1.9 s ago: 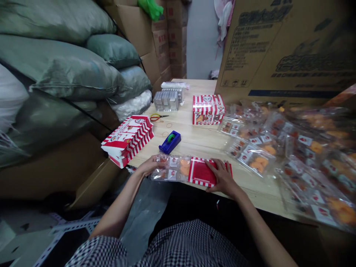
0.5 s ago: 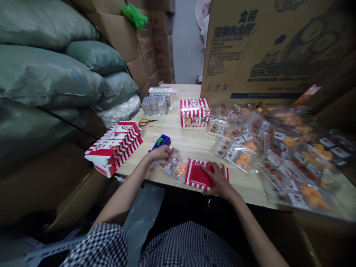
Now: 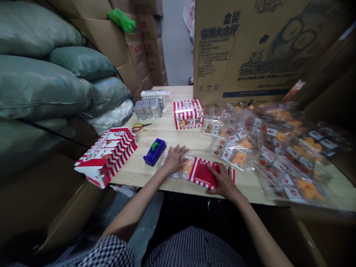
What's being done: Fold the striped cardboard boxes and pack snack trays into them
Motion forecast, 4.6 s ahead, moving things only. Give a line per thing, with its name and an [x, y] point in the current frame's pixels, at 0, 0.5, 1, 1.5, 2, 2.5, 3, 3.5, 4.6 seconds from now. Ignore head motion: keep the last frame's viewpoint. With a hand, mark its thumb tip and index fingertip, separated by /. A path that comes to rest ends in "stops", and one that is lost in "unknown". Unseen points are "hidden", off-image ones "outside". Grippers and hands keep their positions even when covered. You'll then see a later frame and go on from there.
clear plastic snack tray: [178, 166] [181, 167] [181, 168] [196, 163] [207, 173] [214, 169] [230, 197] [218, 209] [215, 222]
red and white striped cardboard box: [211, 175] [211, 177] [213, 179] [216, 182] [223, 194] [223, 186] [227, 236] [218, 233] [215, 239]
left hand: [186, 161]/[188, 151] [185, 160]/[187, 155] [176, 162]/[175, 157] [194, 169]/[193, 152] [201, 174]/[207, 163] [213, 186]/[207, 166] [213, 194]/[220, 188] [210, 201]/[212, 198] [198, 210]/[201, 208]
right hand: [208, 193]/[207, 166] [209, 193]/[207, 167] [210, 194]/[209, 169] [210, 196]/[217, 170] [216, 208]/[230, 184] [211, 202]/[250, 186] [247, 210]/[248, 190] [239, 209]/[229, 204] [229, 223]/[230, 225]

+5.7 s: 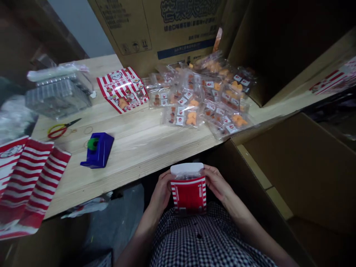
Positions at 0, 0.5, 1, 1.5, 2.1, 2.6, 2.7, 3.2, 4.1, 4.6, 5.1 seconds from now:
red and white striped cardboard box: [189, 193] [187, 192] [186, 195] [184, 193] [185, 193] [183, 195] [182, 196] [182, 197] [185, 196] stops
left hand: [178, 176]/[180, 171] [174, 177]/[180, 170] [174, 178]/[178, 171] [174, 175]/[179, 174] [178, 172]/[181, 169] [172, 178]/[178, 172] [171, 180]/[178, 174] [170, 189]/[176, 178] [172, 182]/[174, 172] [179, 182]/[184, 172] [177, 180]/[179, 172]
right hand: [199, 173]/[196, 168] [197, 170]/[193, 168] [192, 174]/[188, 171] [188, 173]/[186, 175] [185, 170]/[182, 169] [186, 174]/[179, 171] [188, 175]/[179, 172] [188, 186]/[178, 175] [192, 178]/[185, 174] [191, 178]/[185, 167] [192, 177]/[189, 176]

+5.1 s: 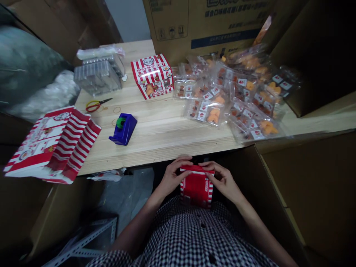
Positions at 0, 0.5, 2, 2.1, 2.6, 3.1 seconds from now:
red and white striped cardboard box: [196, 187] [196, 190] [198, 178] [205, 174] [207, 175] [204, 176]
left hand: [191, 172]/[194, 165] [181, 171]/[182, 163] [116, 145]/[117, 146] [137, 149]/[138, 148] [205, 167]/[190, 150] [203, 171]/[198, 155]
right hand: [207, 173]/[203, 171] [202, 171]/[195, 170] [211, 168]/[206, 165] [216, 168]/[211, 164] [214, 178]/[213, 167] [216, 177]/[208, 169]

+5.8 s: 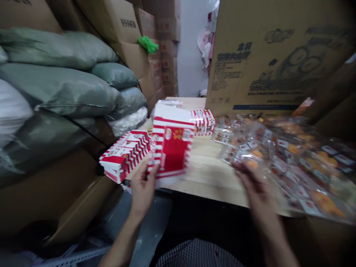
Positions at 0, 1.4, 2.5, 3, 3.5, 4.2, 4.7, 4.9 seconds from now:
red and white striped cardboard box: [171, 145] [243, 216] [226, 221] [239, 205] [230, 203] [233, 211] [244, 224] [243, 222]
left hand: [158, 167]/[159, 160] [233, 202]/[231, 197] [229, 213]/[229, 211] [232, 193]/[225, 176] [243, 218]/[225, 187] [241, 215]/[228, 192] [244, 225]/[237, 197] [239, 219]/[233, 196]
right hand: [233, 178]/[232, 168] [242, 217]/[235, 203] [219, 238]/[229, 196] [228, 213]/[249, 190] [218, 223]/[243, 195] [250, 208]/[245, 190] [245, 213]/[250, 192] [248, 213]/[249, 198]

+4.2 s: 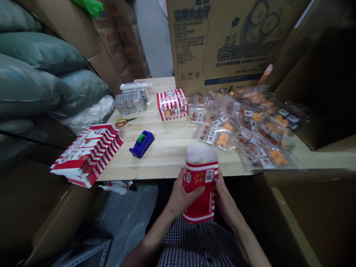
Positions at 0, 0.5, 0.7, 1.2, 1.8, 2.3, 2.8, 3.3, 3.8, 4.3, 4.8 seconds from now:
red and white striped cardboard box: [200, 187] [209, 196] [208, 195] [206, 194] [197, 183] [201, 198] [201, 203] [199, 203] [200, 198] [197, 200] [196, 211]
left hand: [207, 189]/[197, 170] [208, 198]/[205, 173] [204, 193]/[201, 173] [196, 186]/[196, 172] [188, 172]/[186, 164] [192, 184]/[192, 175] [188, 180]/[185, 168] [186, 178]/[185, 170] [186, 173]/[188, 169] [182, 172]/[181, 164] [182, 183]/[182, 185]
right hand: [216, 180]/[213, 164] [211, 186]/[218, 165] [214, 184]/[217, 171] [224, 184]/[217, 172] [213, 193]/[207, 172] [214, 195]/[214, 174] [210, 188]/[219, 168] [219, 191]/[221, 172] [218, 176]/[212, 168] [212, 179]/[210, 167] [208, 185]/[207, 185]

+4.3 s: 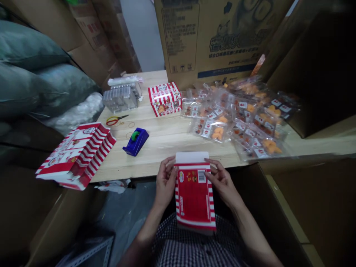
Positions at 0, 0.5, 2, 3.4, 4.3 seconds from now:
red and white striped cardboard box: [195, 193] [194, 203] [195, 203] [197, 207] [197, 207]
left hand: [178, 167]/[177, 158] [179, 177]/[179, 179] [183, 176]/[187, 170] [186, 192]/[194, 178] [141, 153]/[136, 147]
right hand: [209, 171]/[207, 159] [205, 177]/[204, 177] [205, 175]/[200, 169] [210, 185]/[201, 179] [203, 181]/[198, 177]

